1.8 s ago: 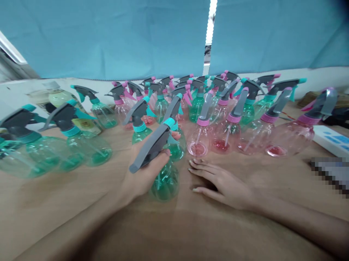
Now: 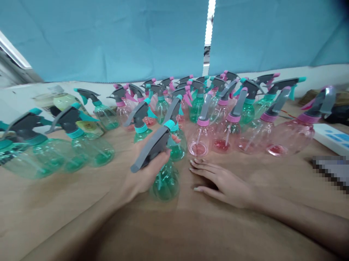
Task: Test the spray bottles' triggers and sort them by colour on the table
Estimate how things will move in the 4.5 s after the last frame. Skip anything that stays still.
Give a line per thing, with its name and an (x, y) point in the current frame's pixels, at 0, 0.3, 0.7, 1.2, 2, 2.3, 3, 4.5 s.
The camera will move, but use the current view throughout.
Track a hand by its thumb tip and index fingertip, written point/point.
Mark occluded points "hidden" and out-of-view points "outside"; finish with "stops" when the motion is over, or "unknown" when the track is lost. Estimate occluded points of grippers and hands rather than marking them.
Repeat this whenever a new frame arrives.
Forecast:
green spray bottle with grey trigger: (161, 166) (165, 167) (166, 169) (129, 188) (116, 145) (117, 141) (113, 144) (113, 140)
green spray bottle with grey trigger: (142, 133) (142, 133) (142, 133) (142, 133) (144, 142) (145, 141) (143, 142) (156, 201)
left hand: (169, 151)/(175, 142) (179, 149)/(177, 134) (179, 166)/(168, 144) (136, 187)/(132, 175) (121, 143)/(117, 132) (123, 139)/(118, 128) (116, 148)/(109, 132) (167, 175)/(175, 157)
right hand: (198, 192)/(188, 170) (197, 191)/(189, 170) (197, 190)/(189, 169) (172, 173)/(170, 160) (138, 149)/(151, 132) (139, 150)/(153, 138) (135, 151)/(150, 136) (184, 220)/(183, 174)

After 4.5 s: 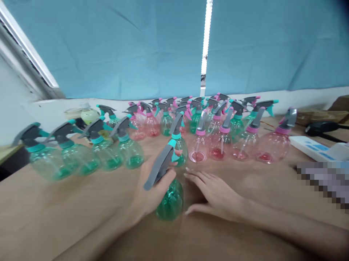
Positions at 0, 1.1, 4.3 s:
green spray bottle with grey trigger: (167, 186) (177, 167) (175, 169)
left hand: (174, 169)/(180, 157) (183, 160)/(187, 159) (181, 161)/(186, 158)
right hand: (187, 214)/(186, 177) (204, 198)/(195, 178) (205, 197)/(195, 178)

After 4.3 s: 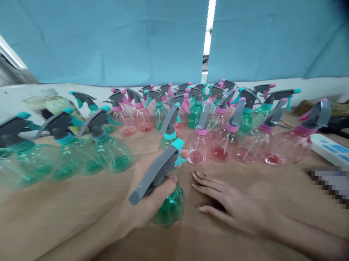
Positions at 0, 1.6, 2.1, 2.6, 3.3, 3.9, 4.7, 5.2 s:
left hand: (174, 173)/(181, 168) (176, 173)/(180, 172) (172, 173)/(179, 170) (174, 173)/(181, 168) (176, 171)/(184, 159) (178, 172)/(187, 154) (176, 171)/(187, 162) (176, 170)/(184, 159)

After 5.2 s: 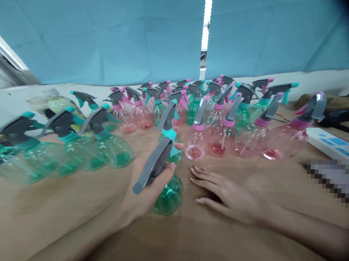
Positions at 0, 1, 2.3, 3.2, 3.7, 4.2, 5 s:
green spray bottle with grey trigger: (165, 180) hidden (162, 183) (163, 183) (163, 184) (164, 185) (153, 199)

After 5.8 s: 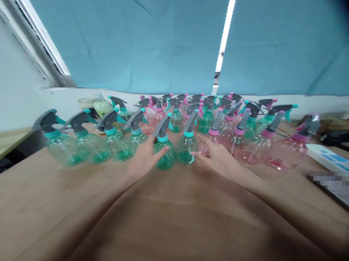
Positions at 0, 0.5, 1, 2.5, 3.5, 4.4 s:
green spray bottle with grey trigger: (164, 146) (164, 139) stops
green spray bottle with grey trigger: (188, 141) (187, 140) (187, 140) (193, 181) (198, 172) (198, 172)
left hand: (168, 145)/(161, 138) (167, 138)/(164, 129) (166, 139)/(162, 131) (205, 167)/(196, 145) (204, 165)/(208, 159) (206, 164)/(215, 157)
right hand: (192, 152)/(195, 134) (182, 145)/(191, 133) (182, 146)/(190, 135) (186, 197)/(195, 175) (202, 205)/(196, 173) (208, 203)/(199, 173)

